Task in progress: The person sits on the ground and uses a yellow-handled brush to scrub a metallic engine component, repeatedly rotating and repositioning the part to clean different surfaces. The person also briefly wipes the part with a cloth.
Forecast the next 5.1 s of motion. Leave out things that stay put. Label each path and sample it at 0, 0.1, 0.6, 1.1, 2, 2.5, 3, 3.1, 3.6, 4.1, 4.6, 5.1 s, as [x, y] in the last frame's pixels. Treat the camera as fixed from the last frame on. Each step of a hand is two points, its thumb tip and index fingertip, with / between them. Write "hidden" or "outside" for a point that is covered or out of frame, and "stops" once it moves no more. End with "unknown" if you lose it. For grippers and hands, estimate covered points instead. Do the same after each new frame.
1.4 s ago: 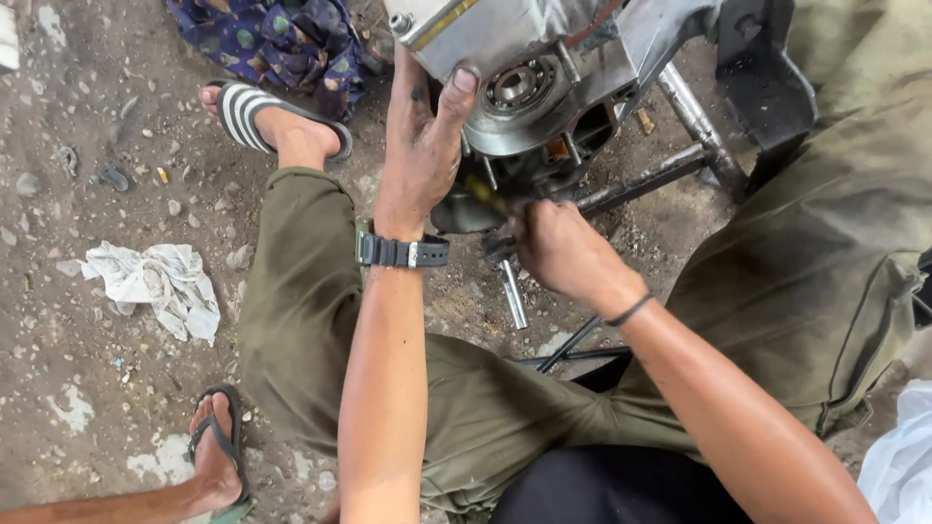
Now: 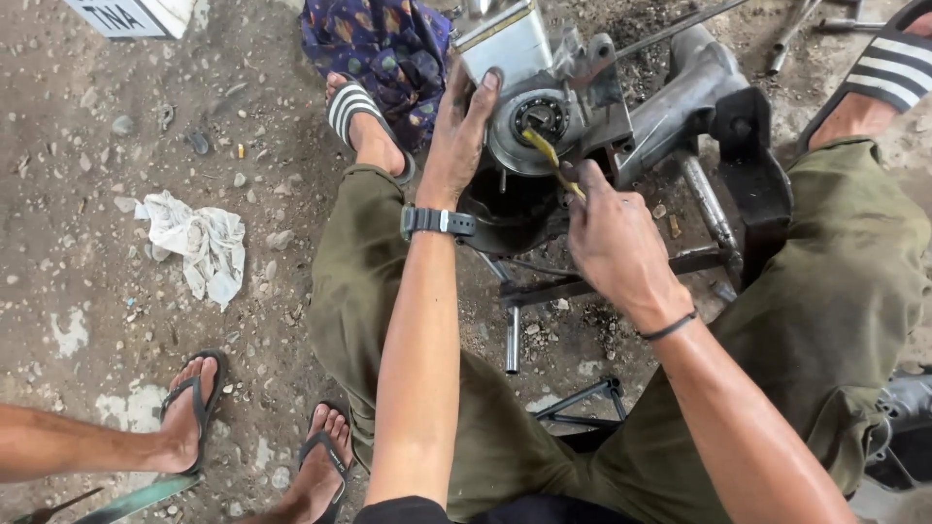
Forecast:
metal engine crankcase assembly: [575, 116] [573, 117] [597, 135] [623, 149] [666, 154] [679, 189] [671, 218] [671, 218] [640, 229] [660, 228] [649, 144] [604, 153]
yellow-handled brush: [558, 163] [547, 184] [587, 210] [570, 267] [609, 271] [736, 332] [841, 166] [796, 165] [745, 195] [770, 237] [703, 183] [691, 186]
left hand: [488, 89]/[459, 58] [488, 88]/[467, 54] [524, 111]/[516, 68] [569, 151]/[539, 78] [631, 161]/[612, 59] [649, 221]/[635, 116] [613, 286]/[573, 191] [542, 281]/[530, 254] [528, 265]/[570, 250] [545, 241]/[594, 243] [557, 160]/[576, 172] [548, 157]/[555, 158]
right hand: [575, 199]/[570, 186] [569, 214]/[561, 207] [582, 247]/[574, 211] [586, 286]/[583, 269] [630, 292]/[629, 296] [768, 373]/[762, 364] [869, 215]/[878, 218] [835, 216]/[842, 209] [790, 247]/[791, 240] [801, 297]/[806, 258] [700, 240]/[679, 236] [693, 225]/[659, 234]

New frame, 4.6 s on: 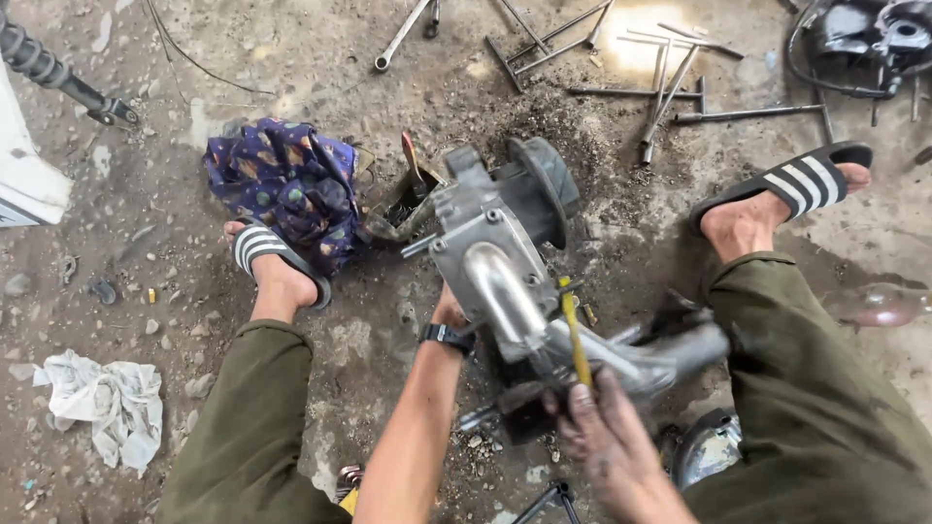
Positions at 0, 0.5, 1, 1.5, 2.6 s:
metal engine crankcase assembly: [527, 291] [495, 289] [509, 300] [511, 298] [456, 324]
yellow-handled brush: [575, 338] [564, 344] [577, 301] [606, 295] [447, 348]
left hand: [456, 295]/[480, 296] [444, 297]/[453, 293] [465, 429]/[504, 426] [480, 417]/[496, 430] [420, 415]/[430, 440]
right hand: [581, 399]/[563, 393] [571, 386]/[544, 395] [610, 309]/[610, 309] [628, 312]/[623, 322] [485, 396]/[499, 384]

